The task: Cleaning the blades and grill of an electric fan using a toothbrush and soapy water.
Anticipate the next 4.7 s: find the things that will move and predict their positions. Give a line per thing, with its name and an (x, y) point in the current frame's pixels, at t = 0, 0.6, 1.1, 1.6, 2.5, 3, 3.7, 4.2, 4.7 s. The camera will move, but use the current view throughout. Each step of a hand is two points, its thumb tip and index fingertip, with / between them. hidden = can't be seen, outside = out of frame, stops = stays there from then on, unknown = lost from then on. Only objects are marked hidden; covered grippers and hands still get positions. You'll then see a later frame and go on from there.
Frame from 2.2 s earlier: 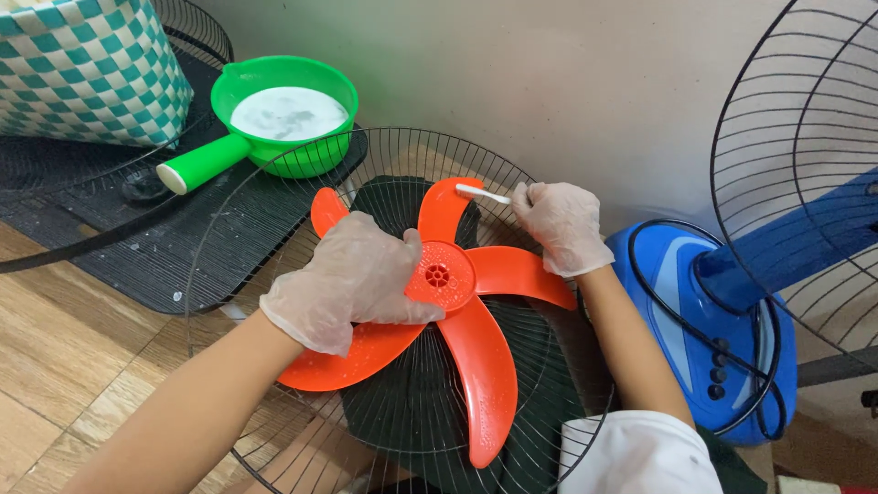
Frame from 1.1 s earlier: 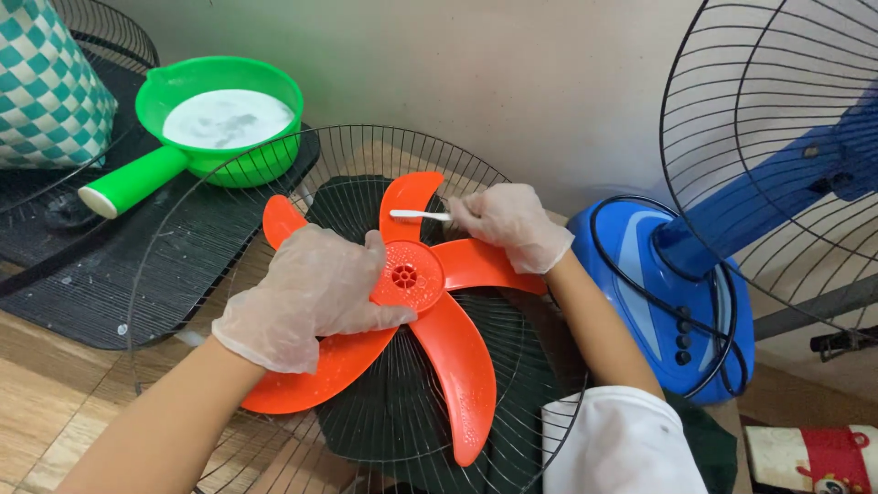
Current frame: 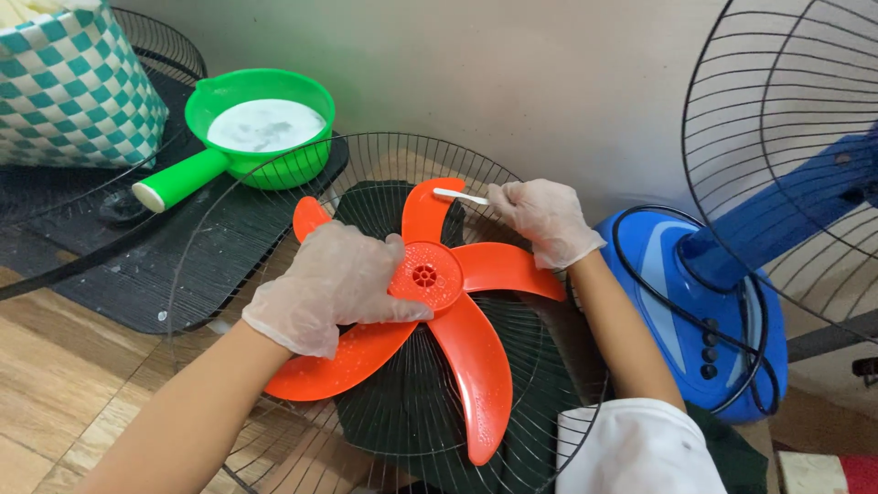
white toothbrush: (475, 199) (459, 213) (459, 213) (459, 220) (454, 214) (461, 197) (475, 190) stops
left hand: (420, 319)/(372, 262) (424, 326)/(373, 267) (426, 319)/(370, 276) (426, 325)/(370, 281) (423, 334)/(364, 298) (421, 333)/(363, 297) (427, 329)/(377, 283) (432, 327)/(385, 281) (429, 330)/(381, 287)
right hand: (489, 192)/(505, 213) (483, 221)/(484, 218) (472, 212)/(485, 233) (475, 218)/(497, 238) (468, 213)/(490, 236) (473, 197)/(495, 220) (487, 194)/(513, 214) stops

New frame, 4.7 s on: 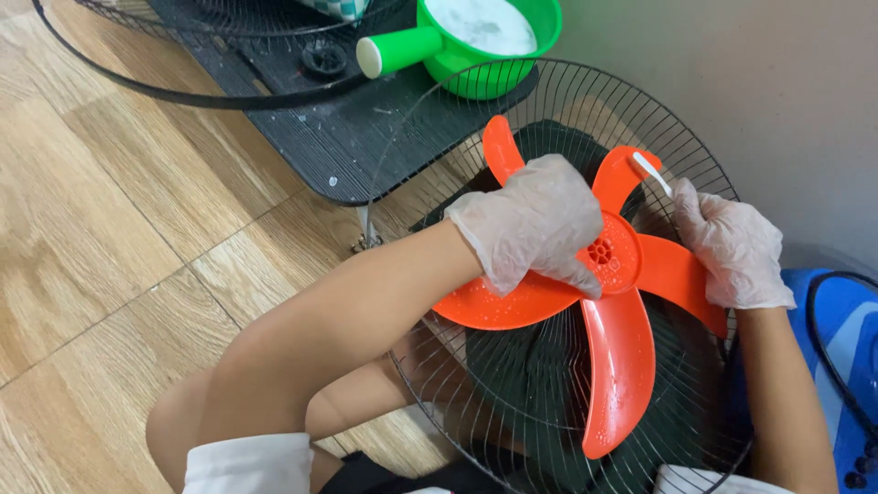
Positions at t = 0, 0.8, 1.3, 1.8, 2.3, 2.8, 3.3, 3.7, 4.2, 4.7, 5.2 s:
white toothbrush: (661, 181) (671, 177) (652, 181) (645, 185) (650, 185) (653, 181) (664, 174) (641, 187) (638, 183) stops
left hand: (585, 302)/(545, 239) (572, 298)/(518, 242) (576, 298)/(519, 236) (576, 297)/(516, 240) (575, 296)/(517, 237) (574, 296)/(516, 239) (575, 294)/(519, 236) (575, 296)/(519, 238) (573, 293)/(521, 238) (569, 284)/(521, 223) (569, 294)/(522, 230)
right hand: (678, 189)/(683, 213) (690, 185)/(702, 217) (672, 189)/(678, 216) (665, 192)/(675, 228) (672, 192)/(681, 224) (675, 187)/(687, 220) (684, 180)/(695, 217) (666, 190)/(677, 224) stops

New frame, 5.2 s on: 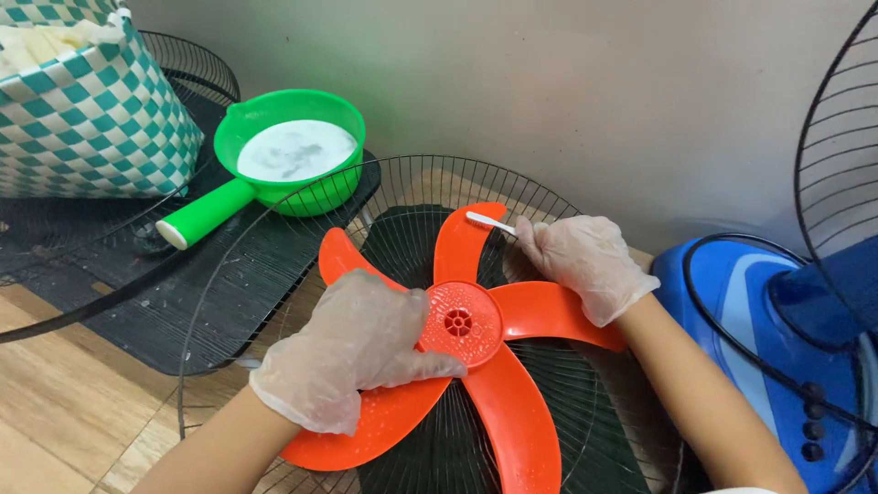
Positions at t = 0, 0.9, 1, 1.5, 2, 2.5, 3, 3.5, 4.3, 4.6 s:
white toothbrush: (502, 225) (501, 229) (499, 233) (499, 233) (498, 229) (497, 228) (486, 242) (492, 234) (486, 237) (494, 224)
right hand: (520, 228)/(549, 256) (520, 232)/(543, 256) (518, 233)/(541, 258) (522, 228)/(543, 251) (517, 228)/(542, 249) (516, 229)/(546, 251) (509, 238)/(535, 253) (511, 237)/(536, 255) (507, 235)/(533, 251) (515, 223)/(534, 244)

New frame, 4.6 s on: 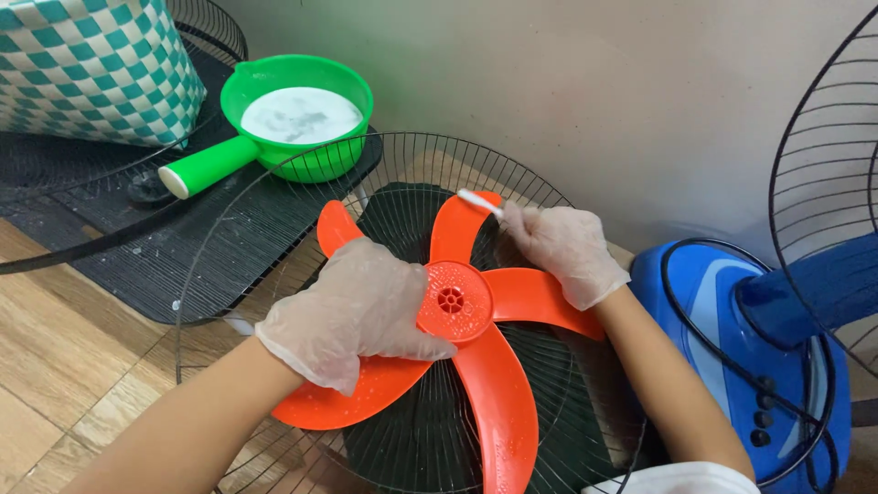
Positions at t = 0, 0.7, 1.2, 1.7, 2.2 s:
white toothbrush: (492, 209) (498, 210) (521, 226) stops
left hand: (446, 357)/(392, 304) (446, 352)/(388, 305) (446, 349)/(389, 298) (446, 333)/(385, 289) (433, 306)/(385, 287)
right hand: (512, 210)/(528, 233) (513, 208)/(534, 236) (547, 168)/(576, 191) unknown

